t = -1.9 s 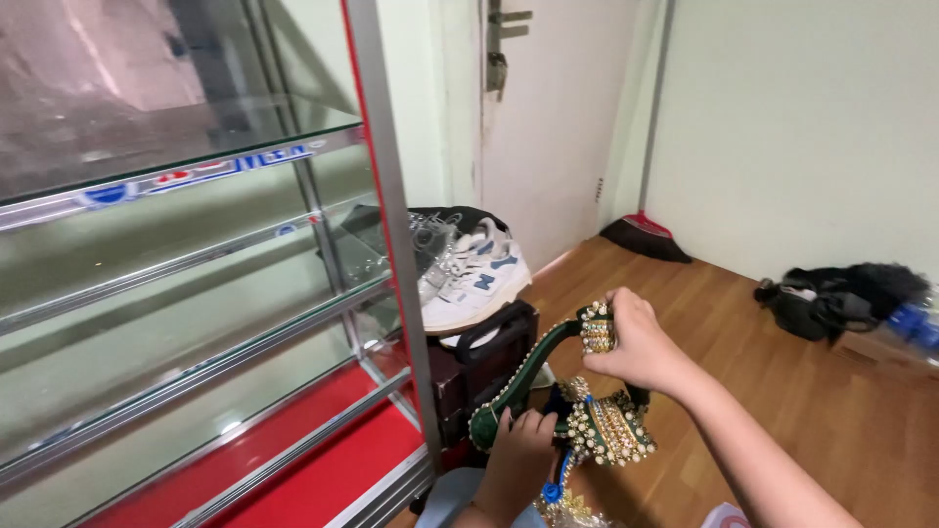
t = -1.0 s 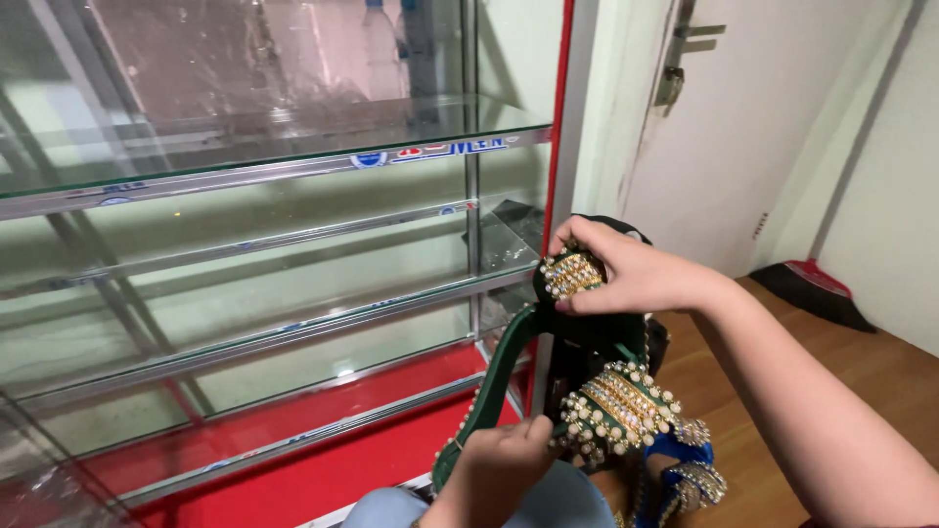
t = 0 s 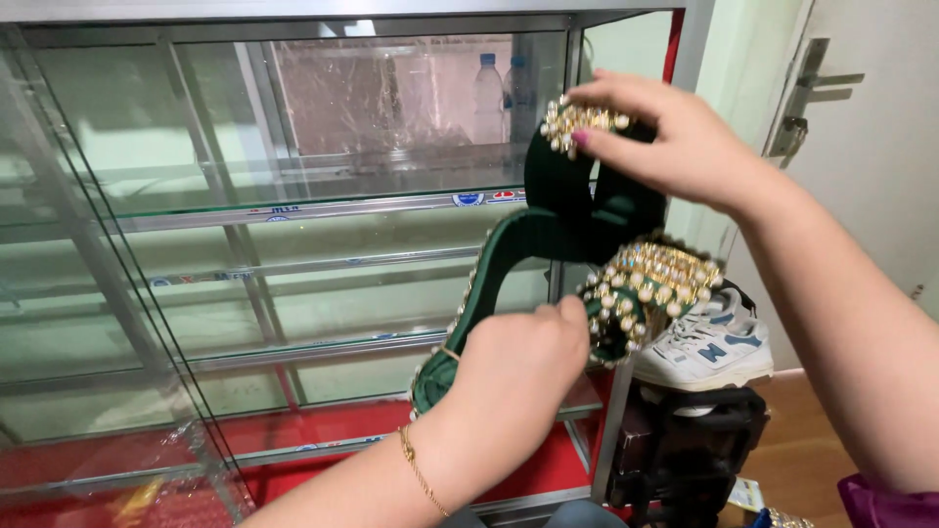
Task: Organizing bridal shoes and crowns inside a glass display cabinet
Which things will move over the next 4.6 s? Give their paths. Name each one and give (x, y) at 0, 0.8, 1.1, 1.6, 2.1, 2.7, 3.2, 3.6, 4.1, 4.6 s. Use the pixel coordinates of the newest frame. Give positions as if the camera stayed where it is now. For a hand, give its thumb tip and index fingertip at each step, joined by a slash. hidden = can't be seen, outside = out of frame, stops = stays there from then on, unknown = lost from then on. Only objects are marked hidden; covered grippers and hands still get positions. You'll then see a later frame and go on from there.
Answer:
green beaded bridal crown: (575, 264) (533, 140) (515, 109) (518, 87) (527, 108) (525, 102) (523, 113) (530, 124) stops
left hand: (559, 338)/(560, 330) (528, 190)/(541, 201) (540, 154)/(543, 161) (560, 130)/(550, 150) (554, 188)/(542, 127) (588, 150)/(566, 115) (580, 164)/(561, 131) (520, 132)/(487, 121) (556, 137)/(505, 144) (557, 149)/(507, 142)
right hand: (587, 142)/(574, 103) (623, 187)/(584, 117) (562, 234)/(566, 117) (531, 214)/(564, 113) (565, 196)/(557, 122) (580, 176)/(570, 107) (586, 185)/(576, 120) (595, 188)/(576, 119) (591, 183)/(579, 137) (590, 176)/(577, 133)

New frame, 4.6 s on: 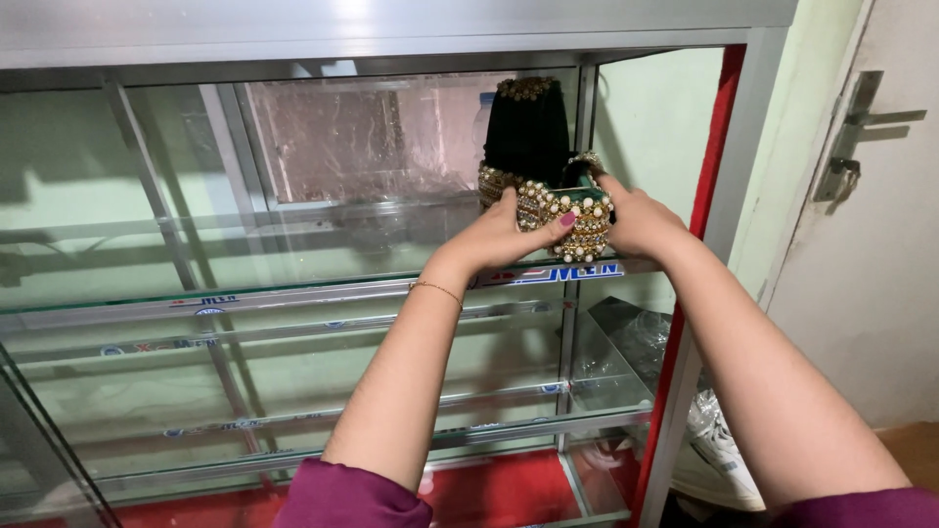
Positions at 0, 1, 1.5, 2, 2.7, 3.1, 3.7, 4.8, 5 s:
left hand: (583, 212)/(521, 193) (568, 203)/(516, 200) (570, 204)/(520, 204) (572, 201)/(523, 202) (566, 208)/(520, 203) (563, 206)/(517, 201) (566, 204)/(517, 205) (570, 231)/(523, 191) (568, 231)/(523, 194)
right hand: (616, 229)/(598, 180) (603, 155)/(605, 175) (592, 142)/(606, 179) (588, 157)/(611, 175) (590, 153)/(610, 179) (583, 159)/(596, 175) (574, 160)/(600, 189) (567, 201)/(599, 171) (564, 201)/(596, 172)

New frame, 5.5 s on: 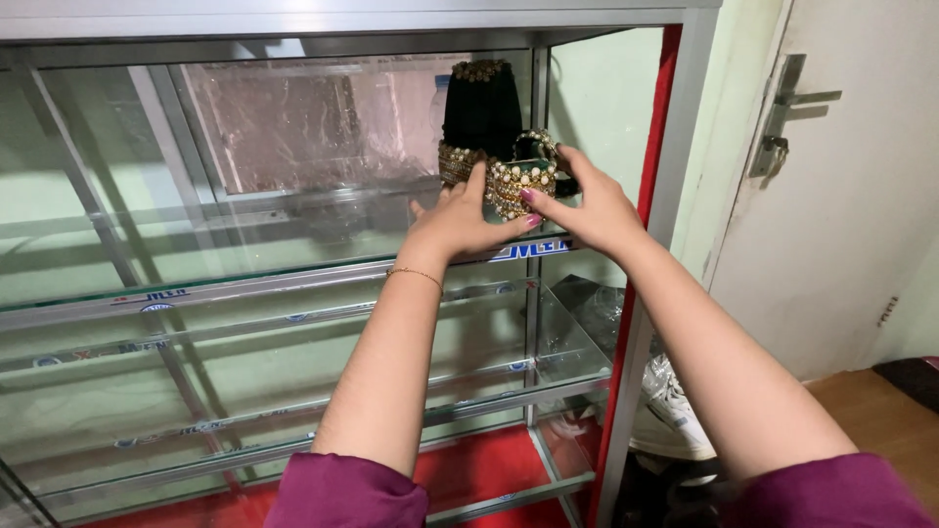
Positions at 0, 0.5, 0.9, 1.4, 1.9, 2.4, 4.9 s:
left hand: (536, 217)/(480, 165) (529, 224)/(490, 148) (597, 290)/(580, 218) (714, 476)/(708, 403) outside outside outside
right hand: (527, 195)/(560, 148) (567, 235)/(570, 184) (641, 296)/(642, 239) (739, 443)/(737, 393) outside/(805, 521) outside outside

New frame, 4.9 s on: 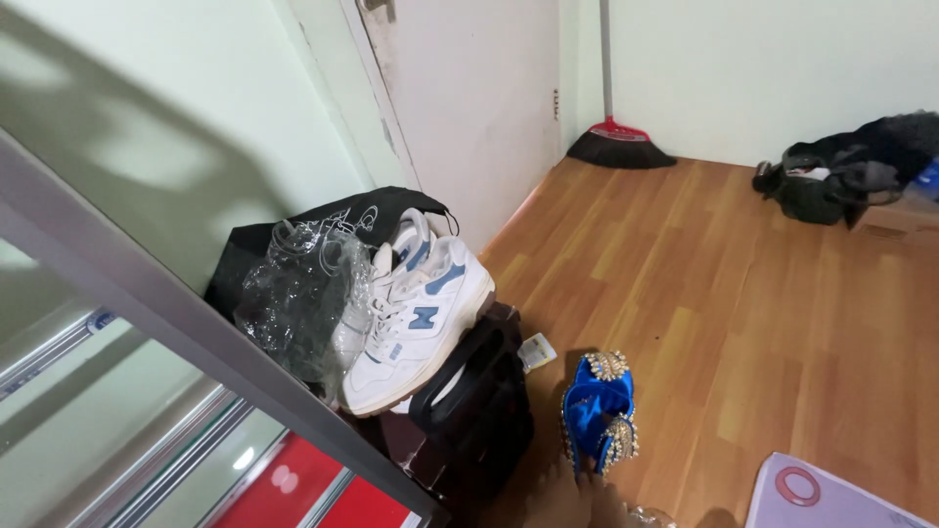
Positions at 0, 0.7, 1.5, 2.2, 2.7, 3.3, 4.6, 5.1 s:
blue beaded bridal crown: (600, 418) (660, 452) outside hidden hidden hidden hidden hidden
left hand: (585, 479)/(563, 459) (605, 491)/(617, 504) outside outside unknown
right hand: (571, 525)/(581, 495) outside/(610, 486) outside outside outside unknown

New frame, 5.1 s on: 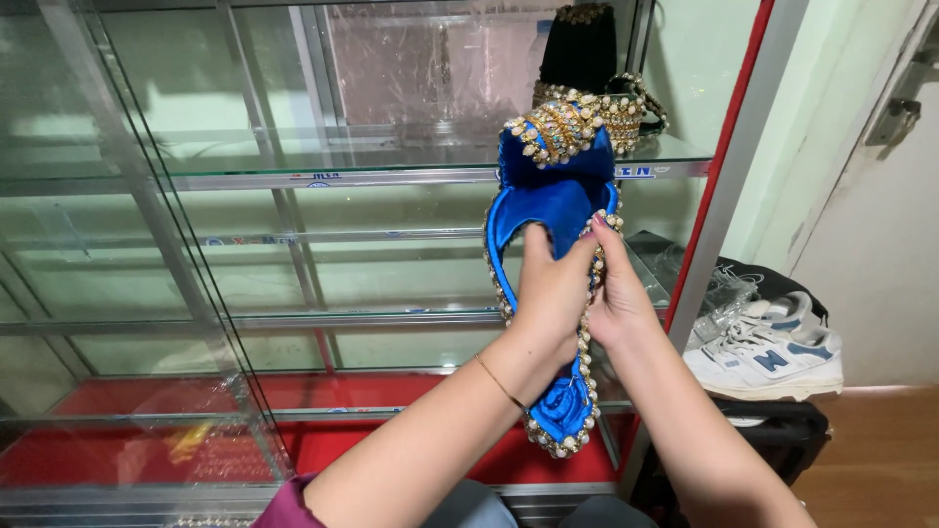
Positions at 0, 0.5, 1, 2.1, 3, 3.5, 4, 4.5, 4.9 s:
blue beaded bridal crown: (555, 252) (542, 251) (527, 227) (530, 155) (524, 139) (539, 151) (535, 120) (526, 117) (524, 107)
left hand: (601, 233)/(574, 213) (584, 296)/(598, 228) (561, 280)/(584, 204) (605, 186)/(620, 150) (572, 192)/(597, 121) (546, 116)/(568, 41) (492, 214)/(488, 63) (475, 212)/(512, 75) (481, 189)/(507, 74)
right hand: (598, 226)/(581, 228) (599, 233)/(583, 228) (613, 232)/(607, 220) (595, 189)/(607, 137) (543, 201)/(594, 135) (527, 184)/(586, 117) (538, 173)/(584, 101) (533, 154)/(575, 91) (545, 126)/(569, 83)

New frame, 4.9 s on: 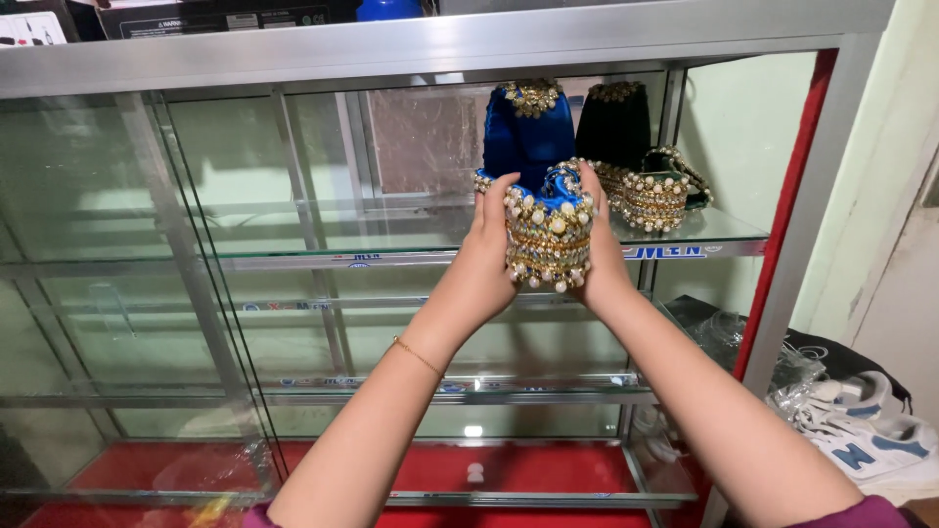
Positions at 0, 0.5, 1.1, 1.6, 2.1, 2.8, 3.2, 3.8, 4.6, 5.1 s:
green beaded bridal crown: (634, 161) (634, 161) (634, 161) (634, 161) (634, 161) (634, 161) (634, 161) (606, 164) stops
blue beaded bridal crown: (537, 188) (535, 176) (528, 175) (521, 173) (524, 176) (515, 176) (515, 171) (508, 171) stops
left hand: (499, 266)/(519, 162) (498, 249)/(517, 161) (493, 224)/(513, 167) (520, 173)/(484, 175) (548, 199)/(491, 180) (541, 195)/(494, 183) (537, 199)/(494, 174) (539, 195)/(500, 177) (547, 219)/(491, 169) (546, 217)/(500, 181)
right hand: (558, 202)/(579, 161) (578, 156)/(572, 154) (561, 236)/(554, 183) (564, 207)/(575, 173) (551, 206)/(567, 188) (538, 201)/(552, 206) (562, 213)/(553, 193) (617, 214)/(633, 182) (604, 215)/(652, 167) (605, 215)/(643, 182)

